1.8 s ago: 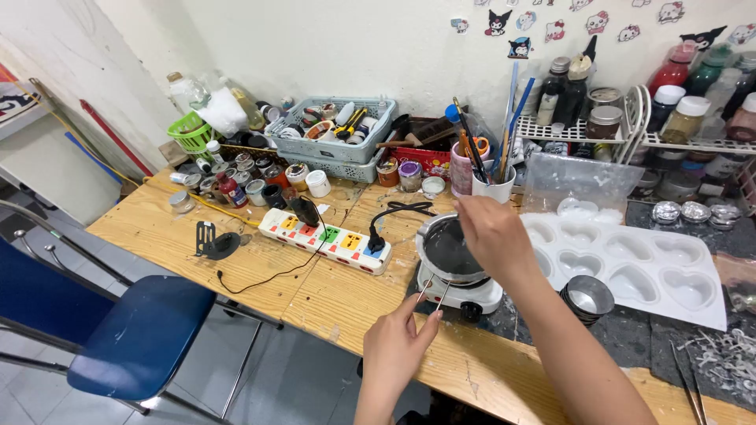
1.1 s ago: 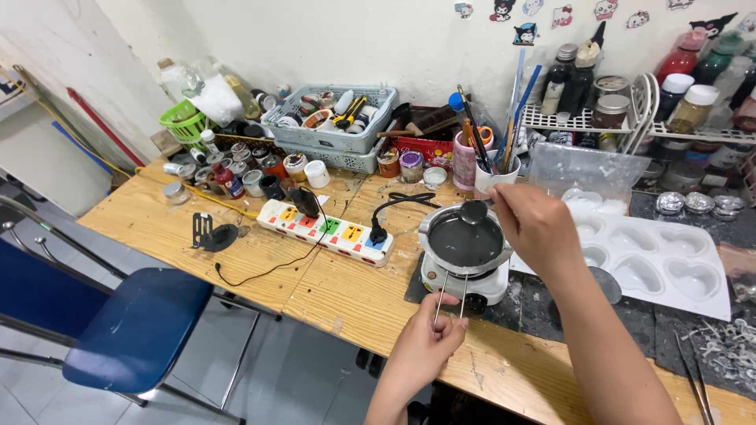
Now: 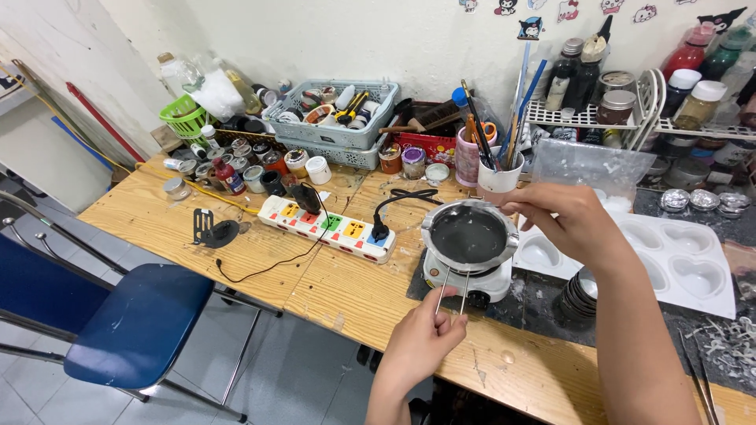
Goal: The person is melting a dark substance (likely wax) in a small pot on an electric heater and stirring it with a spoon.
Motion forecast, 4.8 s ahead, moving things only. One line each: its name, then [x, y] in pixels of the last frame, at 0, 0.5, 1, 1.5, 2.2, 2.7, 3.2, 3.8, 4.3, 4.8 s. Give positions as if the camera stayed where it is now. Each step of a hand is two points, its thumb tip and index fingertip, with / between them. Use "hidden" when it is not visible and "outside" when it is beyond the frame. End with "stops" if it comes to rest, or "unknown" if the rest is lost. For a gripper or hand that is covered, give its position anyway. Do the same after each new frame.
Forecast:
metal spoon: [502, 207] [505, 215] [510, 211] [483, 202] [478, 242] [526, 203] [530, 191] [512, 221] [501, 228] [524, 213]
left hand: [465, 322]/[453, 296] [457, 316]/[447, 292] [468, 320]/[449, 286] [496, 326]/[459, 280] [498, 328]/[462, 278] [494, 321]/[463, 280] [493, 324]/[459, 280] [498, 323]/[463, 283] [506, 319]/[478, 299] [503, 320]/[482, 306]
right hand: [513, 209]/[508, 201] [536, 206]/[528, 194] [524, 192]/[522, 187] [490, 189]/[493, 183] [493, 245]/[486, 234] [556, 200]/[554, 189] [553, 187]/[551, 179] [533, 199]/[532, 198] [527, 214]/[516, 214] [554, 199]/[547, 191]

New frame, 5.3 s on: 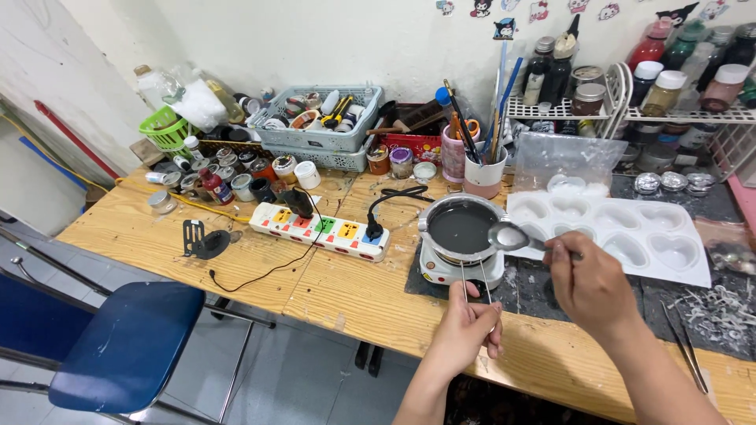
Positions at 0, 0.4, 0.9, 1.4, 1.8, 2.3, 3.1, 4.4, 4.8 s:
metal spoon: [534, 243] [512, 256] [514, 271] [490, 270] [473, 238] [446, 249] [464, 266] [506, 280] [508, 280]
left hand: [498, 305]/[479, 295] [502, 309]/[482, 300] [498, 315]/[478, 305] [496, 317]/[477, 306] [487, 319]/[471, 308] [487, 317]/[472, 309] [488, 317]/[472, 307] [489, 320]/[473, 308] [485, 319]/[466, 309]
right hand: [555, 247]/[553, 245] [534, 265]/[530, 261] [530, 278]/[532, 280] [502, 284]/[506, 282] [484, 252]/[480, 239] [468, 271]/[446, 253] [486, 296]/[470, 278] [542, 299]/[530, 294] [546, 298]/[534, 297]

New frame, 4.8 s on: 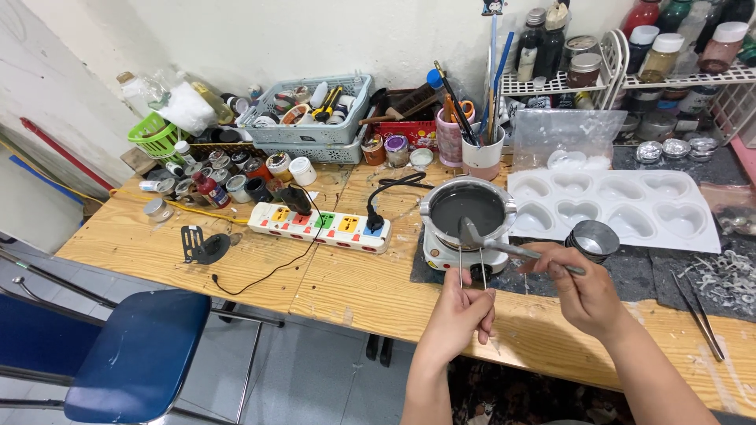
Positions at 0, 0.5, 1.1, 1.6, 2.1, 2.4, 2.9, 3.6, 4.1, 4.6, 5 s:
metal spoon: [513, 250] [516, 246] [540, 230] [535, 236] [529, 239] [532, 239] [525, 232] [493, 234] [518, 231] [519, 245] [494, 234]
right hand: [552, 264]/[540, 265] [557, 261]/[544, 263] [581, 239]/[568, 241] [574, 247]/[562, 251] [569, 245]/[558, 250] [575, 249]/[564, 251] [567, 241]/[556, 243] [525, 243]/[515, 241] [554, 239]/[544, 240] [558, 256]/[548, 261] [523, 247]/[513, 238]

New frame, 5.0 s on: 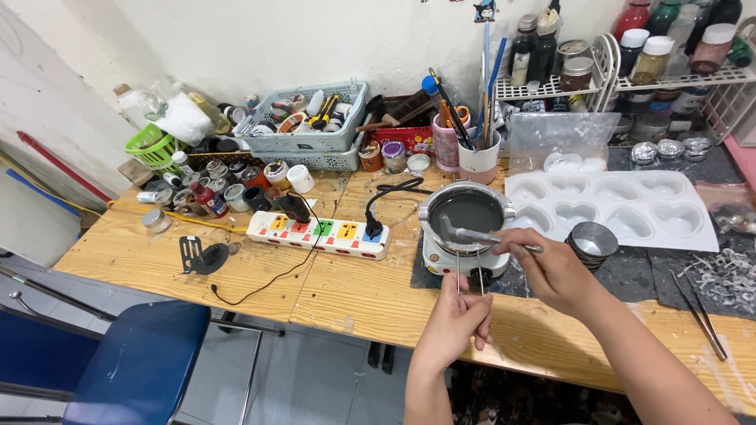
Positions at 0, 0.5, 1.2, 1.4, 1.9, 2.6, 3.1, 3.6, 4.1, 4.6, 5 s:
metal spoon: [486, 238] [471, 234] [485, 204] [470, 202] [442, 198] [456, 186] [493, 184] [545, 183] [547, 189] [540, 193] [528, 216]
left hand: [489, 297]/[471, 288] [491, 298]/[472, 288] [491, 297]/[471, 287] [491, 296]/[472, 287] [478, 301]/[464, 290] [464, 299]/[454, 288] [463, 300]/[456, 282] [463, 300]/[449, 288] stops
right hand: [514, 250]/[504, 242] [494, 250]/[485, 235] [481, 187]/[484, 184] [454, 164]/[474, 174] [416, 164]/[436, 169] [469, 190]/[455, 185] [519, 174]/[512, 173] [588, 164]/[575, 172] [593, 180]/[578, 186] [577, 190]/[565, 193] [561, 218]/[554, 219]

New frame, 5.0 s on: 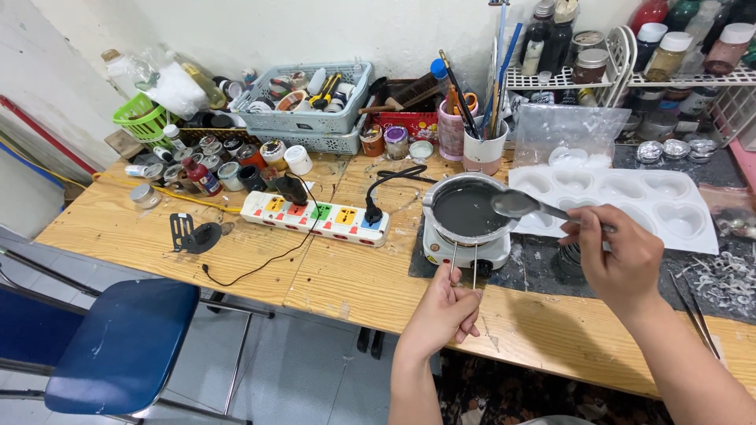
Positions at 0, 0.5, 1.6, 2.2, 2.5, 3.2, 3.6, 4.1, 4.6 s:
metal spoon: [548, 210] [521, 235] [508, 251] [506, 221] [477, 233] [527, 244] [523, 260] [581, 270] [543, 267]
left hand: [481, 293]/[466, 280] [488, 292]/[473, 280] [505, 296]/[486, 284] [505, 296]/[486, 286] [499, 295]/[485, 282] [494, 297]/[481, 284] [494, 297]/[481, 284] [489, 295]/[480, 288] [487, 301]/[475, 310]
right hand: [584, 213]/[575, 214] [541, 251]/[546, 247] [522, 267]/[523, 270] [520, 237]/[514, 226] [485, 250]/[480, 233] [558, 262]/[546, 253] [567, 274]/[551, 272] [631, 270]/[616, 269] [591, 263]/[563, 265]

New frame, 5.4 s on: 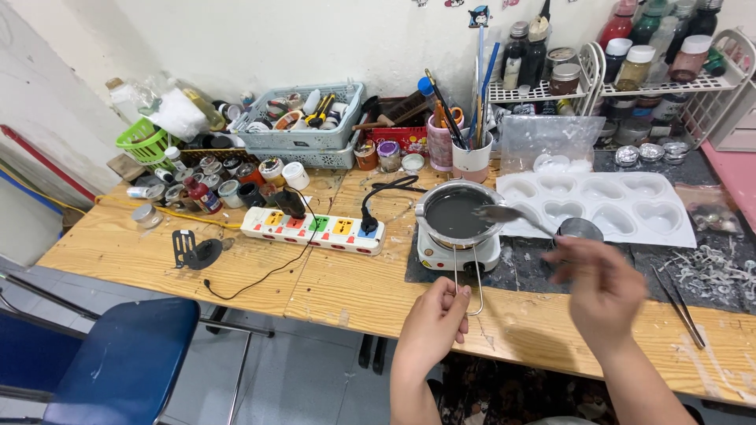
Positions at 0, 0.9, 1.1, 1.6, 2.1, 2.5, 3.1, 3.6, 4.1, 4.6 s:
metal spoon: [532, 220] [479, 215] [487, 200] [490, 188] [488, 183] [479, 190] [492, 181] [485, 180] [468, 186] [477, 182]
small metal pot with wire handle: [459, 214] [462, 214] [463, 212] [467, 201] [466, 197] [466, 197] [460, 197] stops
left hand: [470, 288]/[465, 306] [475, 284]/[472, 283] [470, 277]/[473, 279] [473, 268]/[475, 267] [465, 261]/[473, 261] [465, 262]/[473, 262] [487, 268]/[472, 259] [489, 271]/[474, 260] [489, 271]/[478, 260] [470, 259]/[479, 251]
right hand: [576, 248]/[564, 243] [485, 212]/[482, 209] [488, 197]/[492, 191] [494, 184]/[497, 179] [492, 183]/[497, 179] [487, 188]/[482, 187] [503, 159]/[495, 172] [486, 170]/[477, 171] [479, 191]/[473, 185] [483, 188]/[482, 184]

